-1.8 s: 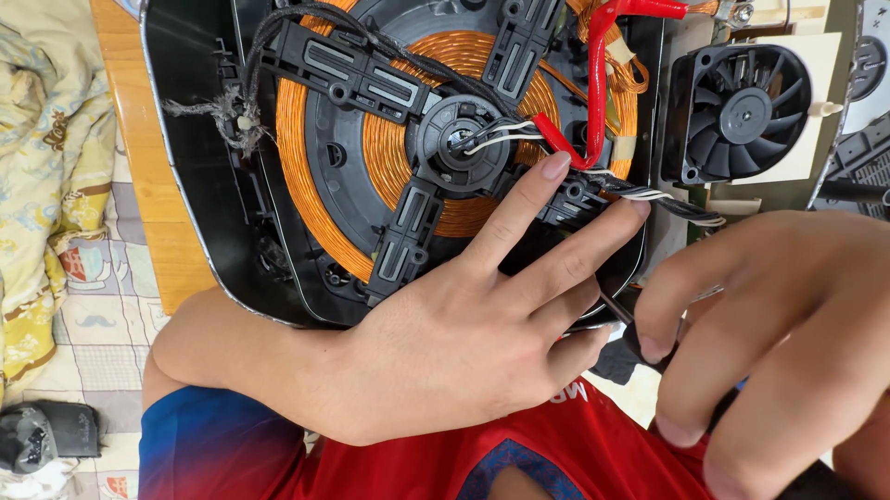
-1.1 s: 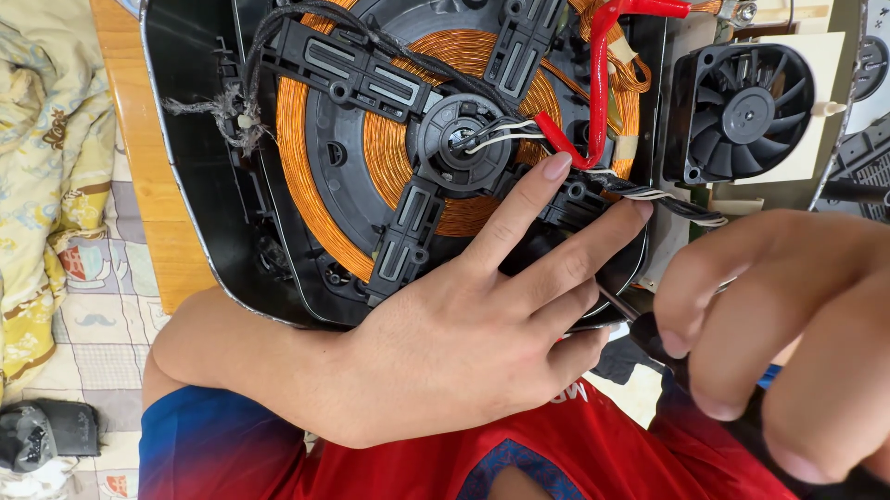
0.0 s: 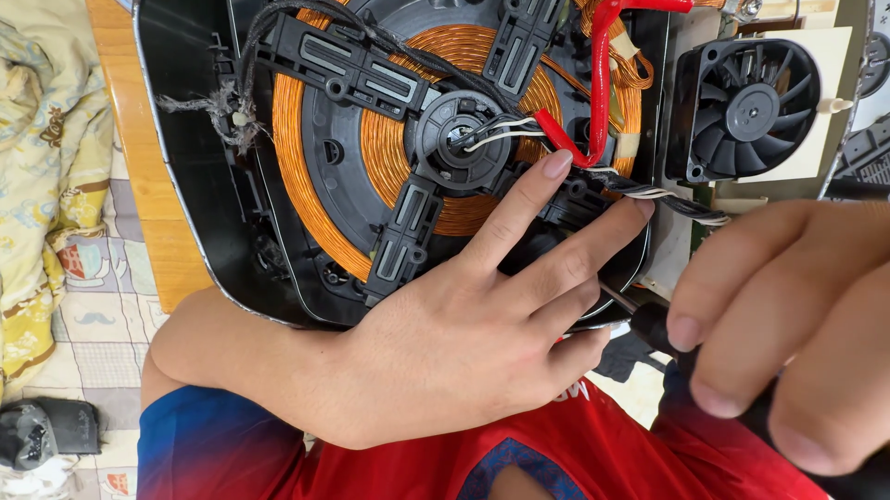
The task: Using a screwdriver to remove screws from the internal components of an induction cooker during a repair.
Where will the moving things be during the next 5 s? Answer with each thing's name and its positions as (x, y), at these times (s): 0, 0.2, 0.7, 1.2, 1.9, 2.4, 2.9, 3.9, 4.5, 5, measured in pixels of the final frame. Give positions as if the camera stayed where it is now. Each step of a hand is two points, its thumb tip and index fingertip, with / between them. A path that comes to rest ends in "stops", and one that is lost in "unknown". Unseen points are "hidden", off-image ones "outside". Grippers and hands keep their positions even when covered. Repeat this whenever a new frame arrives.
black-handled screwdriver: (667, 337) (650, 326) (679, 329) (671, 352) (667, 368) (665, 364) (668, 359) (660, 362) (657, 354) (659, 349)
left hand: (574, 313)/(541, 323) (578, 319)/(559, 309) (572, 306)/(546, 315) (571, 313)/(544, 318) (566, 316)/(554, 311) (570, 320)/(550, 313) (569, 325)/(552, 316) (568, 323)/(545, 318) stops
right hand: (844, 406)/(823, 449) (786, 475)/(787, 483) (827, 436)/(798, 469) (785, 473)/(776, 486) (810, 475)/(807, 480) (778, 490)/(752, 495) (810, 477)/(774, 493) (842, 488)/(795, 473) (762, 439)/(759, 488) (787, 479)/(760, 482)

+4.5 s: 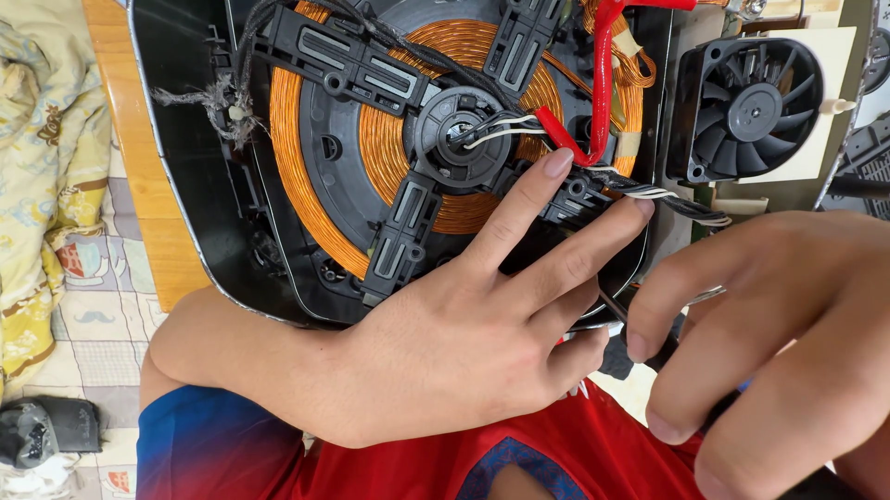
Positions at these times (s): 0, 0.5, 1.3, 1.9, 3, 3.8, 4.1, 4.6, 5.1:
black-handled screwdriver: (661, 353) (663, 348) (665, 354) (665, 348) (673, 366) (661, 363) (666, 369) (665, 355) (678, 331)
left hand: (573, 325)/(544, 322) (572, 325)/(547, 323) (570, 319)/(540, 324) (574, 324)/(542, 322) (575, 326)/(565, 311) (577, 323)/(554, 314) (575, 319)/(556, 313) (568, 318)/(559, 313) (569, 313)/(544, 320)
right hand: (767, 438)/(763, 487) (791, 477)/(764, 481) (777, 480)/(766, 496) (825, 417)/(825, 470) (830, 490)/(804, 481) outside/(744, 489) (766, 487)/(773, 491) (775, 467)/(756, 477) (819, 454)/(800, 461)

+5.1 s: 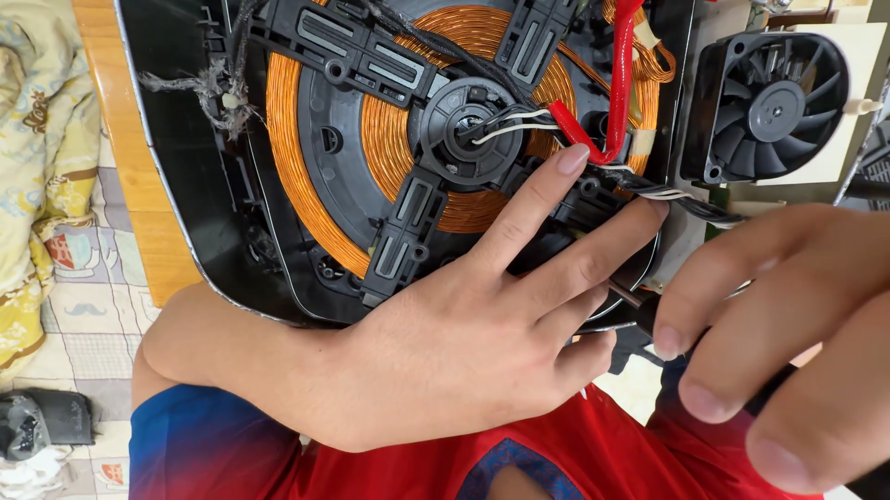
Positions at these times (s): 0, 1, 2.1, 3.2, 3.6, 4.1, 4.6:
black-handled screwdriver: (688, 336) (674, 351) (664, 346) (689, 358) (704, 340) (725, 334) (732, 346)
left hand: (576, 315)/(551, 323) (576, 315)/(554, 322) (579, 321)/(558, 319) (571, 324)/(562, 305) (571, 332)/(564, 318) (573, 325)/(557, 321) (568, 319)/(542, 324)
right hand: (835, 465)/(815, 472) (833, 452)/(830, 466) (785, 462)/(760, 467) (720, 427)/(778, 396) (730, 405)/(703, 362) (723, 379)/(705, 339) (724, 384)/(715, 344)

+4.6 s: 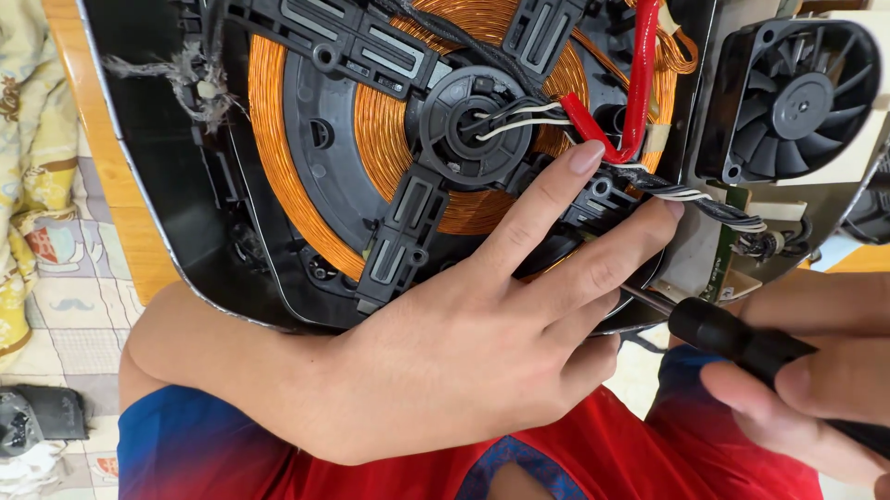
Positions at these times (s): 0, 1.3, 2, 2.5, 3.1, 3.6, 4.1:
black-handled screwdriver: (737, 343) (738, 366) (732, 365) (729, 360) (726, 355) (729, 356) (722, 354)
left hand: (575, 318)/(547, 324) (573, 317)/(591, 287) (572, 317)/(595, 279) (571, 310)/(585, 281) (570, 300)/(582, 278) (570, 310)/(576, 280) (559, 321)/(533, 322)
right hand: (727, 382)/(720, 342) (727, 402)/(748, 385) (720, 416)/(760, 422) unknown

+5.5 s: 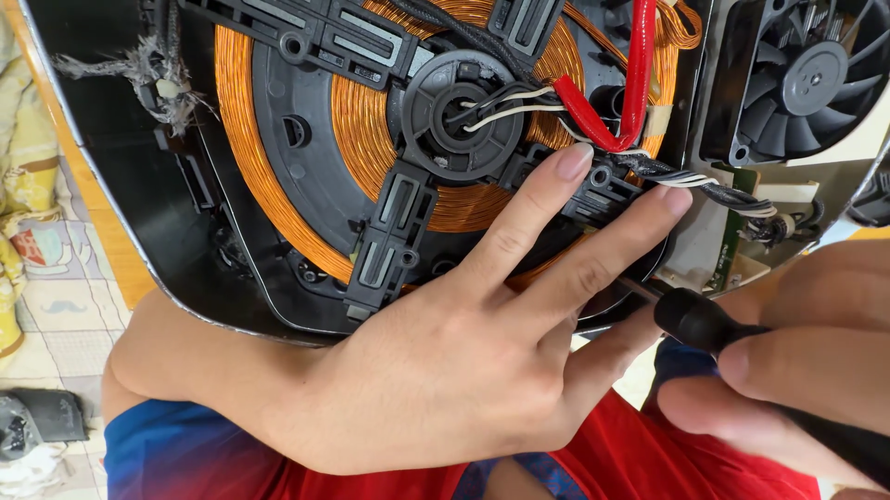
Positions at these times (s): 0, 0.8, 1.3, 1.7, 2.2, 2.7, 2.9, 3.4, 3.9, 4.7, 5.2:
black-handled screwdriver: (720, 337) (722, 350) (722, 350) (723, 350) (718, 357) (718, 362) (715, 361) (710, 367) (711, 367) (715, 344) (725, 347)
left hand: (588, 319)/(623, 285) (593, 314)/(629, 268) (589, 315)/(628, 268) (593, 315)/(629, 270) (596, 315)/(633, 268) (592, 315)/(622, 275) (593, 311)/(621, 275) (593, 312)/(617, 276) (594, 313)/(613, 279) (598, 306)/(628, 262) (597, 313)/(626, 262)
right hand: (701, 397)/(725, 346) (688, 408)/(725, 387) (682, 410)/(731, 378) (686, 404)/(728, 382) (676, 413)/(718, 388) (670, 394)/(704, 395) (672, 404)/(710, 403) (670, 406)/(708, 409) (654, 411)/(715, 410) (689, 385)/(732, 391) (708, 401)/(731, 386)

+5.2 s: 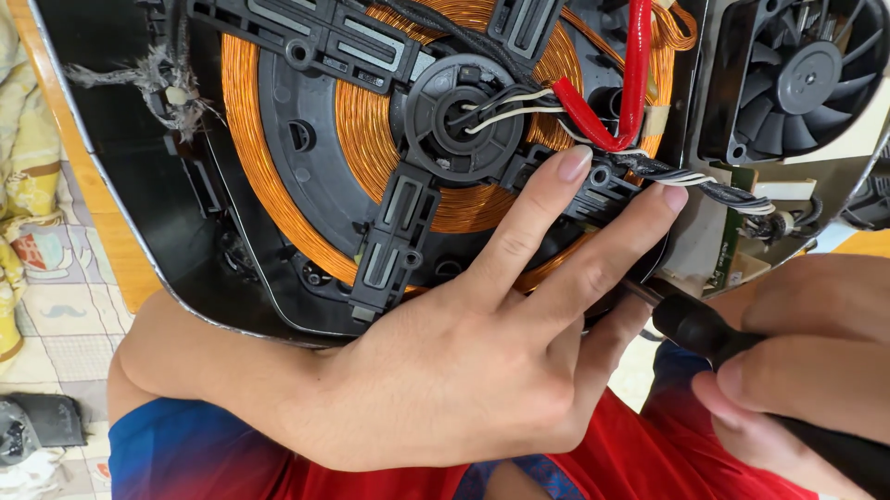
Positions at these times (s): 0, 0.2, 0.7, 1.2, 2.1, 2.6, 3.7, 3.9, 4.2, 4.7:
left hand: (592, 311)/(621, 260) (595, 314)/(631, 257) (587, 316)/(629, 262) (585, 317)/(634, 261) (585, 314)/(641, 262) (602, 321)/(642, 267) (578, 313)/(634, 269) (583, 314)/(624, 272) (577, 311)/(632, 268) (582, 316)/(623, 276)
right hand: (704, 397)/(726, 382) (694, 401)/(721, 373) (692, 374)/(730, 356) (679, 393)/(711, 384) (688, 402)/(717, 376) (701, 394)/(729, 369) (689, 407)/(715, 396) (681, 415)/(720, 387) (688, 400)/(722, 391) (685, 409)/(728, 397)

